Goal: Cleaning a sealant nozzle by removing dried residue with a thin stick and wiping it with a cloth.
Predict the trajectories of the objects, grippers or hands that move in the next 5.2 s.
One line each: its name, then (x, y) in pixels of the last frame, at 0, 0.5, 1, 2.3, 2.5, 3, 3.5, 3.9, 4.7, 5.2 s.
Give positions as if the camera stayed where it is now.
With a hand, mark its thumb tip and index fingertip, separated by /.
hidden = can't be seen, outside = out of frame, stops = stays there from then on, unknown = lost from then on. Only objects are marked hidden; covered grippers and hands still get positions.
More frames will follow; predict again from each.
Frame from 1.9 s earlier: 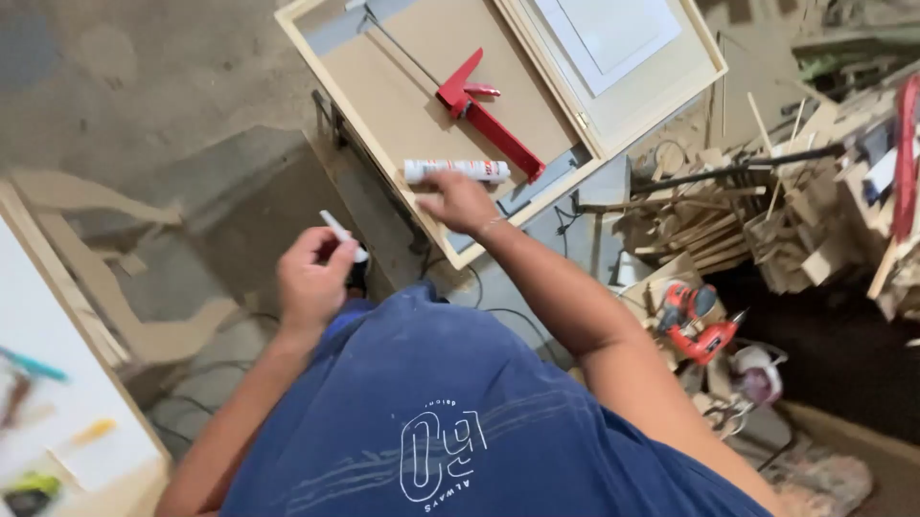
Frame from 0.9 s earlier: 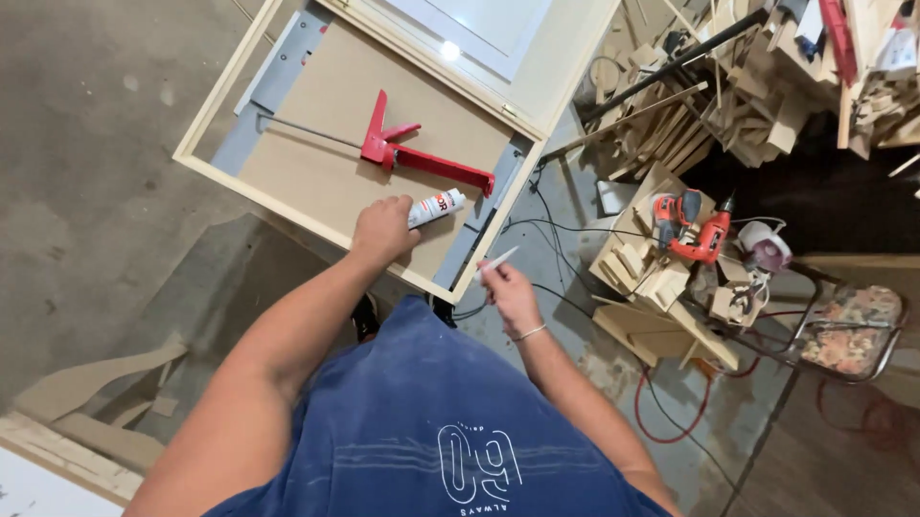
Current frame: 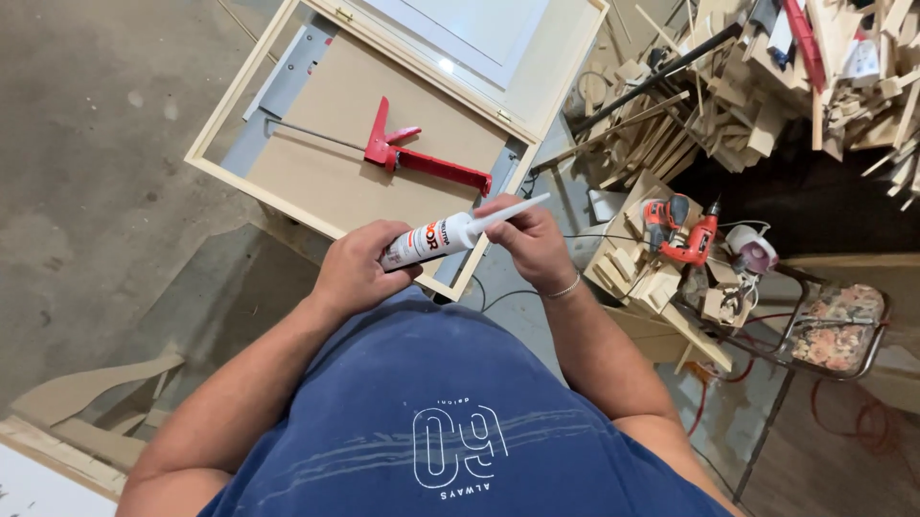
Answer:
white sealant tube: (425, 243) (421, 239) (418, 240) (415, 256) (417, 249) (411, 255) (405, 263) (417, 294) (418, 265) (420, 258)
white tapered plastic nozzle: (510, 213) (507, 205) (505, 205) (503, 208) (507, 206) (494, 206) (477, 205) (512, 260) (500, 222) (496, 218)
left hand: (417, 271)/(414, 229) (414, 269)/(400, 230) (413, 269)/(398, 230) (410, 296)/(404, 247) (410, 283)/(398, 238) (409, 301)/(403, 254) (398, 304)/(404, 270) (403, 333)/(418, 300) (414, 307)/(401, 270) (419, 298)/(396, 266)
right hand: (486, 223)/(472, 210) (478, 228)/(477, 186) (471, 222)/(461, 198) (466, 236)/(457, 218) (469, 230)/(467, 217) (465, 239)/(452, 200) (457, 245)/(466, 238) (451, 273)/(480, 282) (445, 226)/(475, 256) (444, 221)/(464, 254)

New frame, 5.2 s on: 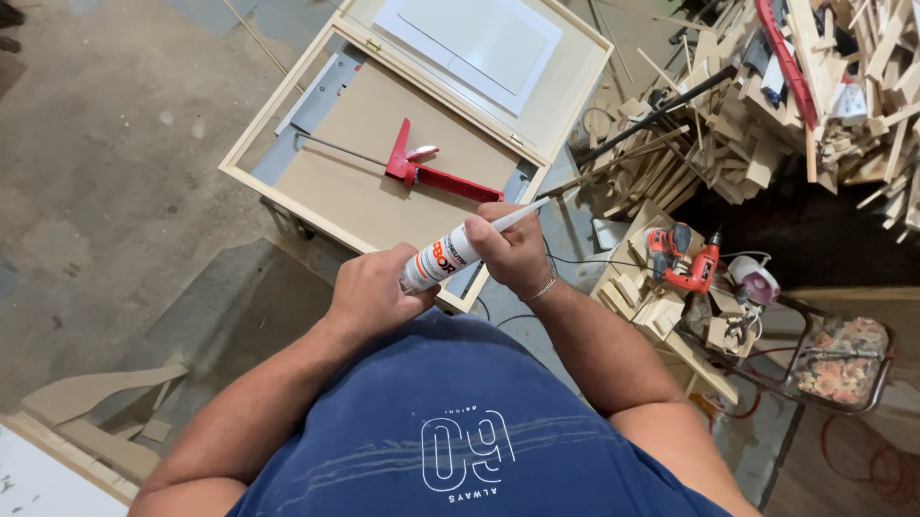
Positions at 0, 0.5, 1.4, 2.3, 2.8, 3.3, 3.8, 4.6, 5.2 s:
white sealant tube: (438, 258) (450, 256) (459, 201) (466, 190) (396, 191) (274, 427) outside outside outside
white tapered plastic nozzle: (515, 217) (526, 214) (465, 91) (481, 90) (393, 87) (174, 376) outside outside outside
left hand: (437, 296)/(415, 265) (449, 292)/(424, 262) (469, 189)/(470, 206) (478, 183)/(473, 193) (403, 186)/(403, 195) (297, 420)/(269, 419) outside outside outside
right hand: (467, 217)/(483, 250) (485, 214)/(496, 245) (557, 192)/(543, 204) (611, 194)/(589, 224) (548, 191)/(501, 221) (331, 301)/(346, 339) outside outside outside

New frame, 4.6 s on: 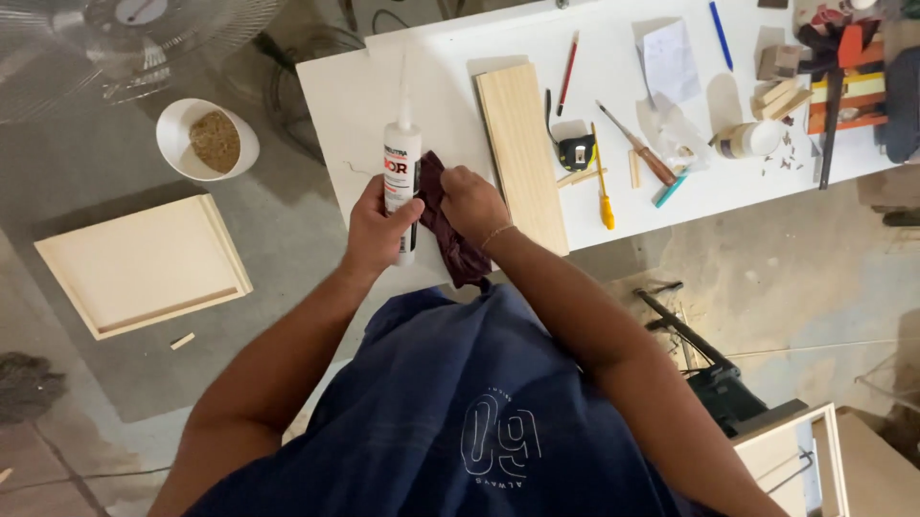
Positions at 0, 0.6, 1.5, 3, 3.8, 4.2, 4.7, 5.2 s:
white sealant tube: (401, 190) (458, 197) (568, 264) (630, 343) (635, 366) (649, 332) (709, 352) (690, 360)
white tapered plastic nozzle: (405, 93) (499, 118) (653, 230) hidden hidden (730, 368) (845, 333) (838, 311)
maroon cloth: (448, 223) (487, 219) (586, 298) (713, 373) (766, 410) (807, 433) (705, 330) (754, 358)
left hand: (419, 203)/(404, 187) (468, 223)/(460, 193) (561, 302)/(565, 265) (621, 367)/(627, 329) (664, 375)/(660, 357) (622, 350)/(639, 312) (713, 354)/(705, 333) (686, 350)/(700, 322)
right hand: (448, 193)/(452, 193) (507, 192)/(493, 199) (632, 292)/(615, 306) (801, 390)/(737, 376) (858, 435)/(791, 415) (917, 487)/(843, 430) (716, 361)/(763, 356) (745, 354)/(810, 353)

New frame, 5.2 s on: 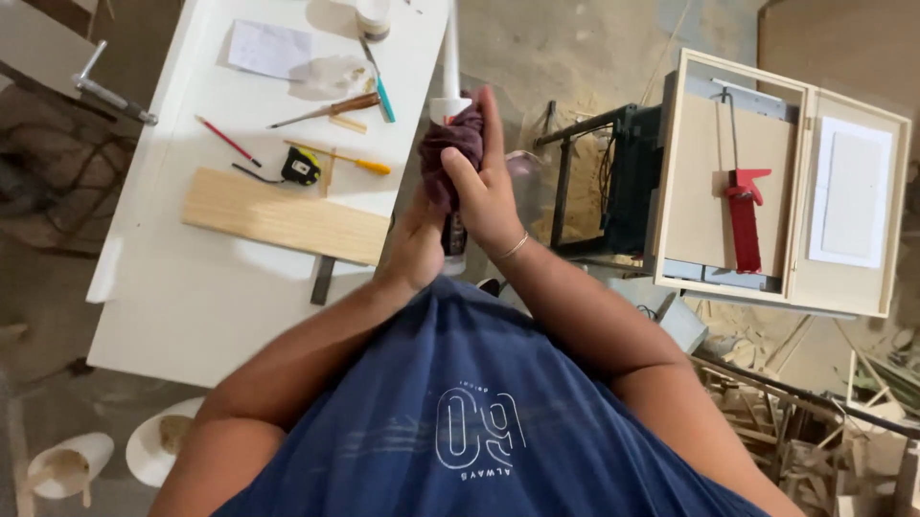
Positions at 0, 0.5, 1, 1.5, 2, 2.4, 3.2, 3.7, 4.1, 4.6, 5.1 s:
white sealant tube: (453, 194) (355, 281) (150, 338) (192, 344) (505, 216) (811, 217) (913, 285) (905, 275) (918, 312) (909, 301) (795, 205)
white tapered plastic nozzle: (451, 52) (294, 185) (20, 325) (74, 332) (410, 161) (686, 121) (888, 325) (885, 334) (885, 368) (845, 300) (735, 157)
red caulking gun: (742, 205) (742, 205) (742, 205) (742, 205) (742, 205) (742, 205) (742, 205) (737, 206) (908, 173) outside (836, 83)
maroon cloth: (448, 151) (367, 243) (240, 286) (288, 320) (314, 300) hidden hidden hidden hidden hidden hidden
whitish piece of dried sealant: hidden hidden hidden hidden hidden hidden hidden hidden hidden (907, 159) (805, 122)
left hand: (438, 194)/(440, 161) (313, 212)/(341, 180) (100, 341)/(158, 295) (175, 319)/(170, 330) (419, 169)/(445, 180) (696, 192)/(676, 173) (705, 200)/(711, 199) (739, 205)/(733, 202) (895, 157)/(881, 165) outside/(910, 130) (812, 96)/(803, 105)
right hand: (452, 152)/(488, 91) (405, 253)/(408, 253) (274, 253)/(272, 272) (325, 316)/(307, 296) (515, 235)/(480, 232) (657, 249)/(652, 221) (787, 317)/(779, 312) (785, 311)/(770, 312) (789, 338)/(767, 334) (766, 312)/(762, 318) (696, 220)/(726, 215)

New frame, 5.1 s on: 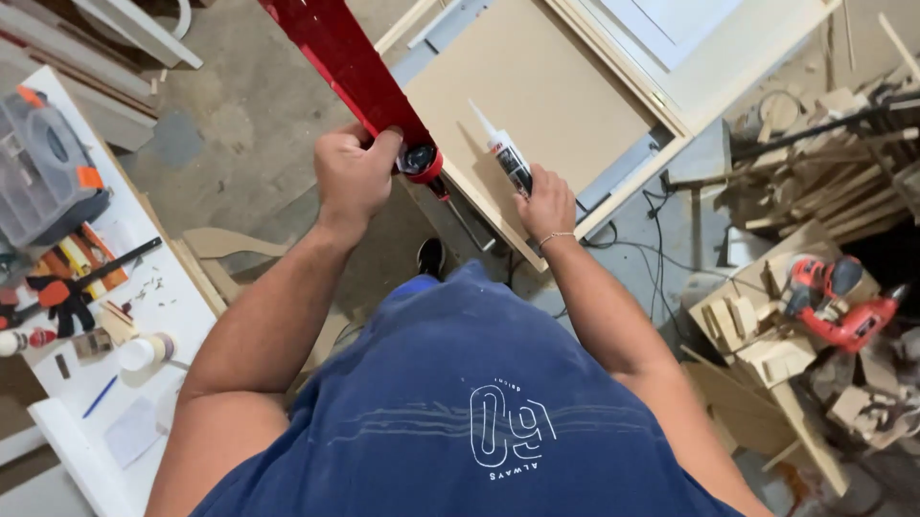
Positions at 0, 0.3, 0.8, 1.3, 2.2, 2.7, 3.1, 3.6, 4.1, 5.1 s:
white sealant tube: (522, 178) (500, 177) (473, 182) stops
white tapered plastic nozzle: (483, 119) (474, 132) (462, 140) stops
red caulking gun: (388, 118) (349, 134) (358, 133) (357, 130) (394, 133) (373, 126) (431, 140) (459, 150) (551, 191) (687, 259)
whitish piece of dried sealant: (415, 158) (378, 167) (375, 167) hidden hidden (357, 151) (268, 96) (330, 124) (461, 213) hidden
left hand: (391, 141)/(394, 152) (358, 147)/(357, 164) (357, 127)/(350, 163) (349, 165)/(346, 144) (383, 165)/(386, 158) (350, 145)/(356, 149) (261, 84)/(259, 89) (328, 116)/(330, 111) (462, 204)/(476, 198) (713, 227)/(687, 249)
right hand: (514, 198)/(533, 167) (483, 193)/(501, 170) (394, 207)/(398, 172) (384, 188)/(392, 156) (409, 194)/(413, 174) (394, 184)/(400, 169) (443, 200)/(442, 205) (463, 208)/(459, 225) (545, 257)/(544, 256) (654, 320)/(645, 329)

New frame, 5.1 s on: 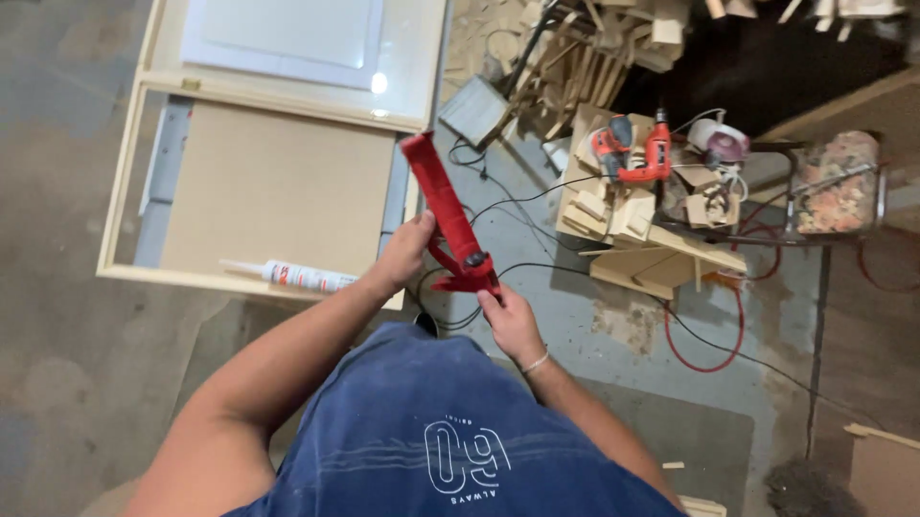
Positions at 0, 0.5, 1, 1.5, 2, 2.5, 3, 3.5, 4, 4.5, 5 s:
white sealant tube: (313, 280) (313, 280) (313, 280) (313, 280) (313, 280) (313, 280) (313, 280) (313, 280) (313, 280) (305, 274) (315, 253)
white tapered plastic nozzle: (243, 267) (243, 267) (243, 267) (243, 267) (243, 267) (243, 267) (243, 267) (243, 267) (243, 267) (241, 260) (244, 220)
red caulking gun: (460, 233) (244, 269) (179, 319) (237, 331) (244, 325) (247, 322) (223, 279) (116, 347) outside outside (8, 431)
left hand: (439, 207)/(452, 227) (228, 247)/(243, 256) (164, 302)/(187, 310) (217, 323)/(224, 326) (222, 315)/(227, 322) (225, 315)/(234, 320) (200, 264)/(200, 276) (67, 349)/(92, 343) outside outside outside
right hand: (481, 291)/(482, 302) (364, 330)/(363, 319) (374, 169)/(374, 167) (370, 86)/(371, 89) (405, 11)/(409, 17) outside (389, 130)/(364, 129) (308, 302)/(325, 295) (227, 363)/(196, 364) (252, 334)/(255, 322) (252, 296)/(257, 259)

